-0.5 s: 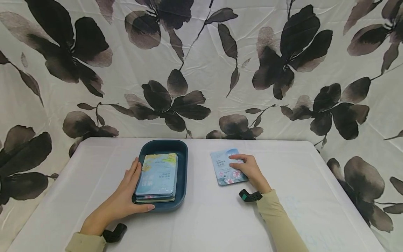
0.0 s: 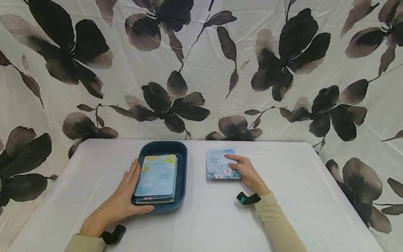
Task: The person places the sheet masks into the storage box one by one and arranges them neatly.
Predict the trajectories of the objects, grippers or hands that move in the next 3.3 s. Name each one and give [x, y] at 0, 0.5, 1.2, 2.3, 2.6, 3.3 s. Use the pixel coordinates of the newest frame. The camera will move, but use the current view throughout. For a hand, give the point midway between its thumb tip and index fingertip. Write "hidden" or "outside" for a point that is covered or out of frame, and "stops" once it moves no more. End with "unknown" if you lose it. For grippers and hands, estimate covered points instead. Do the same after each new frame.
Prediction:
light blue sheet mask packet with pink flowers: [222, 165] [214, 154] [190, 147] [155, 173] stops
right hand: [221, 160] [214, 150] [190, 142] [158, 170] [155, 172] [165, 165]

